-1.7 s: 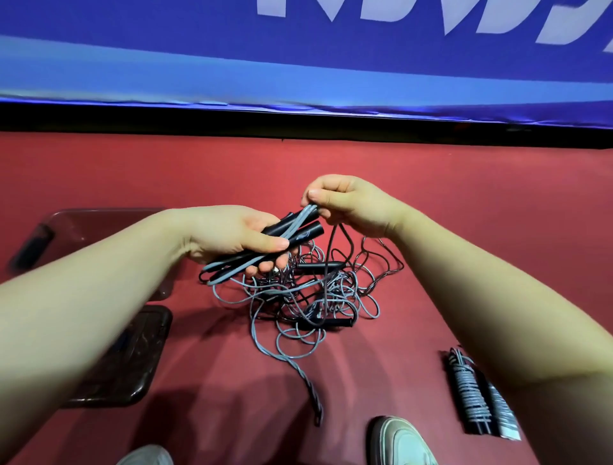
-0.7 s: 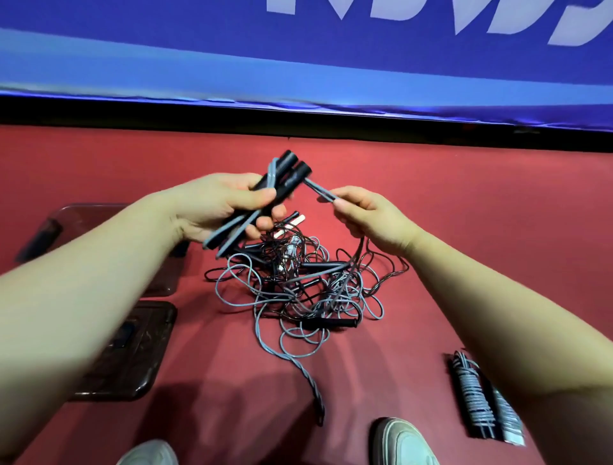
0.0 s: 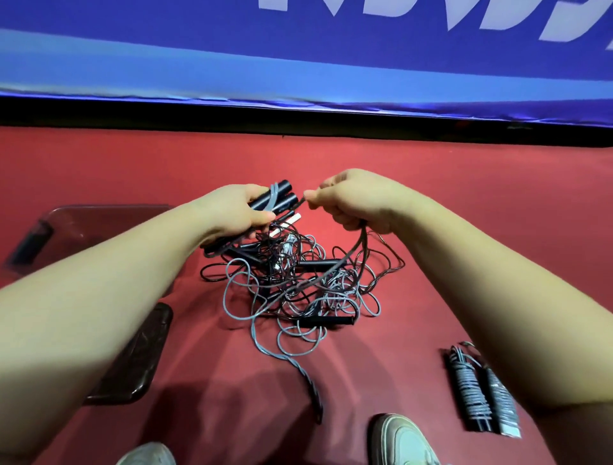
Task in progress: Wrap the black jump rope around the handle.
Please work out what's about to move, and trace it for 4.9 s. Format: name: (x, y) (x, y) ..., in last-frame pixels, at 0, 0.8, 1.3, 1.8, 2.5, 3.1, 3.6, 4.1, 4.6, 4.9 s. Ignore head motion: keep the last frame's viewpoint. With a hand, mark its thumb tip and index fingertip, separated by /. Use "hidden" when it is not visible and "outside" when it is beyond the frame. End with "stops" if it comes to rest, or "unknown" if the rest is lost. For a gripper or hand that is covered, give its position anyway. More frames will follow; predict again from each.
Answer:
gray jump rope with black handles: (254, 217) (322, 230) (283, 188) (248, 164) (270, 167) (230, 166) (242, 178) (277, 168) (247, 168) (221, 175)
left hand: (271, 215)/(281, 204) (347, 256)/(358, 226) (304, 178)/(315, 140) (264, 147)/(269, 116) (289, 149)/(301, 133) (245, 148)/(252, 133) (257, 160)/(264, 140) (298, 150)/(310, 135) (262, 147)/(272, 135) (235, 160)/(239, 142)
right hand: (303, 197)/(316, 209) (332, 242)/(329, 245) (314, 171)/(313, 183) (344, 229)/(331, 224) (293, 168)/(287, 181) (305, 193)/(300, 197) (417, 181)/(405, 190) (286, 176)/(296, 158) (313, 187)/(304, 198) (311, 200)/(305, 217)

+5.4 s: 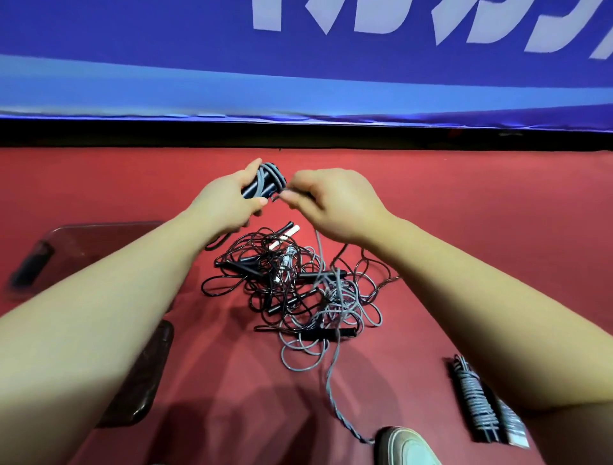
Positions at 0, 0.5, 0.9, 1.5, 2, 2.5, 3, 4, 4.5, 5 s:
gray jump rope with black handles: (252, 194) (220, 198) (231, 210) (288, 238) (320, 252) (281, 202) (242, 190) (238, 196) (225, 191) (219, 205)
left hand: (262, 198)/(261, 154) (234, 183)/(244, 170) (244, 204)/(249, 183) (296, 251)/(296, 247) (328, 273)/(331, 254) (299, 198)/(316, 174) (260, 181)/(269, 163) (256, 182)/(261, 171) (240, 177)/(243, 165) (234, 200)/(235, 197)
right hand: (278, 186)/(287, 193) (295, 228)/(280, 222) (298, 218)/(289, 229) (306, 197)/(314, 199) (329, 233)/(341, 243) (312, 198)/(313, 208) (350, 248)/(350, 255) (287, 198)/(274, 206) (307, 224)/(301, 238) (287, 209)/(292, 217)

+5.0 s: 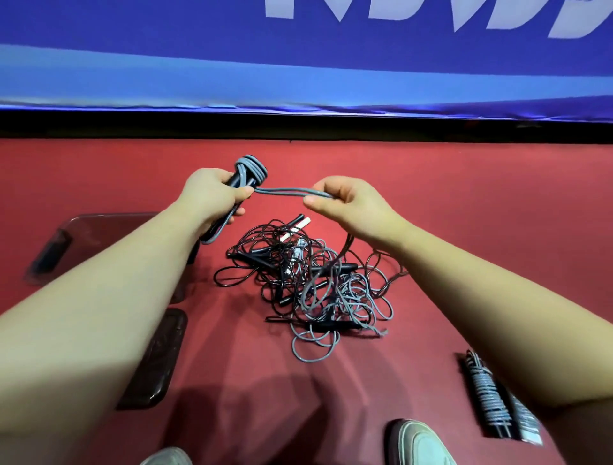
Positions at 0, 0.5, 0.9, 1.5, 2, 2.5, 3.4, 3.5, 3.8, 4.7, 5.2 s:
gray jump rope with black handles: (235, 196) (300, 227) (337, 243) (297, 201) (262, 175) (236, 164) (218, 169) (222, 172) (234, 172) (255, 189) (289, 234)
left hand: (249, 191)/(249, 188) (305, 238)/(305, 228) (349, 263)/(342, 245) (319, 195)/(325, 186) (280, 162)/(284, 159) (254, 150)/(256, 147) (232, 152)/(232, 152) (236, 157)/(236, 157) (248, 158)/(247, 159) (274, 182)/(272, 179) (303, 245)/(292, 242)
right hand: (304, 199)/(309, 208) (320, 168)/(326, 177) (349, 230)/(363, 234) (316, 223)/(324, 232) (287, 183)/(292, 193) (380, 282)/(384, 250) (293, 228)/(284, 232) (297, 218)/(291, 219) (291, 213)/(285, 195) (283, 177)/(286, 172) (301, 209)/(310, 194)

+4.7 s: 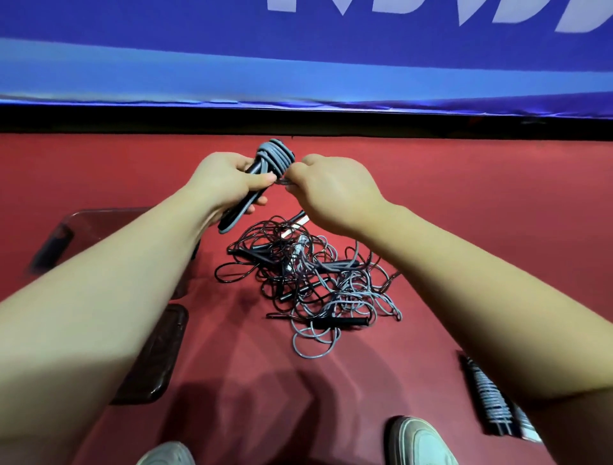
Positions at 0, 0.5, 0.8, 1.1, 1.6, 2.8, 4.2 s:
gray jump rope with black handles: (255, 184) (289, 229) (310, 242) (314, 214) (262, 194) (231, 188) (293, 226)
left hand: (274, 178)/(272, 174) (304, 241)/(292, 238) (325, 266)/(316, 252) (333, 227)/(334, 196) (281, 185)/(282, 183) (245, 175)/(240, 179) (306, 240)/(291, 205)
right hand: (284, 172)/(287, 167) (301, 204)/(311, 190) (320, 222)/(326, 223) (317, 226)/(318, 222) (291, 196)/(290, 212) (281, 214)/(269, 215) (297, 187)/(307, 198)

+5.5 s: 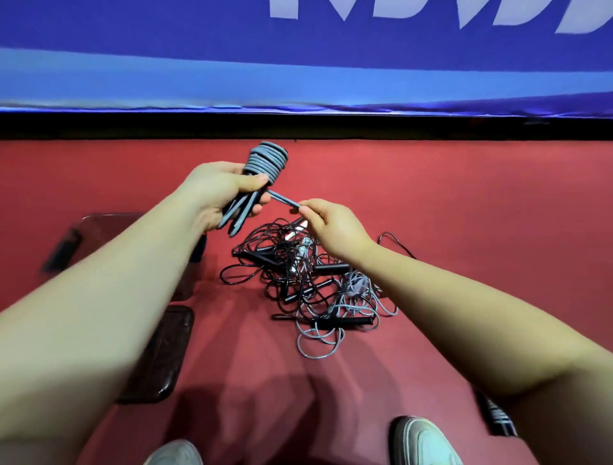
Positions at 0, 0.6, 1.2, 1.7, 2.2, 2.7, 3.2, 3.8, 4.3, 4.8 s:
gray jump rope with black handles: (254, 187) (290, 177) (294, 172) (297, 152) (301, 143) (302, 135) (346, 172) (329, 226) (300, 173) (302, 163)
left hand: (267, 181)/(267, 181) (305, 176)/(289, 151) (301, 131)/(297, 166) (291, 145)/(302, 136) (292, 126)/(296, 143) (283, 122)/(306, 143) (332, 171)/(335, 173) (342, 229)/(329, 210) (290, 167)/(302, 155) (287, 154)/(302, 150)
right hand: (299, 205)/(292, 209) (287, 163)/(318, 168) (297, 179)/(307, 155) (305, 164)/(311, 163) (312, 130)/(308, 160) (344, 153)/(330, 164) (324, 237)/(326, 235) (333, 203)/(343, 203) (321, 193)/(308, 190) (325, 182)/(309, 165)

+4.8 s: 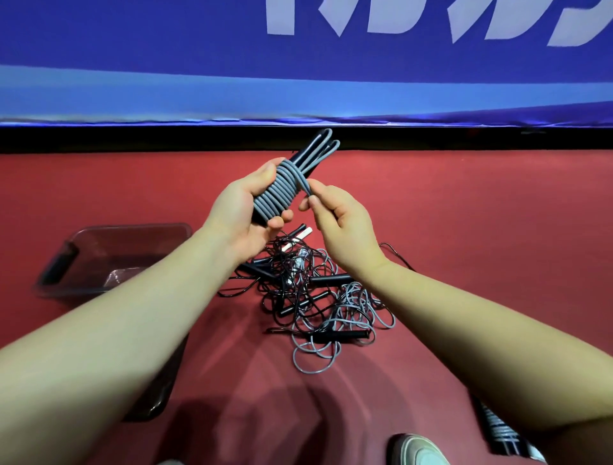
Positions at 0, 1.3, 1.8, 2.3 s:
gray jump rope with black handles: (292, 178) (293, 212) (295, 187) (293, 181)
left hand: (277, 170)/(291, 166) (290, 212)/(290, 194) (293, 191)/(296, 166) (293, 190)/(302, 157)
right hand: (315, 197)/(299, 180) (311, 216)/(300, 205) (316, 196)/(299, 185) (314, 185)/(296, 179)

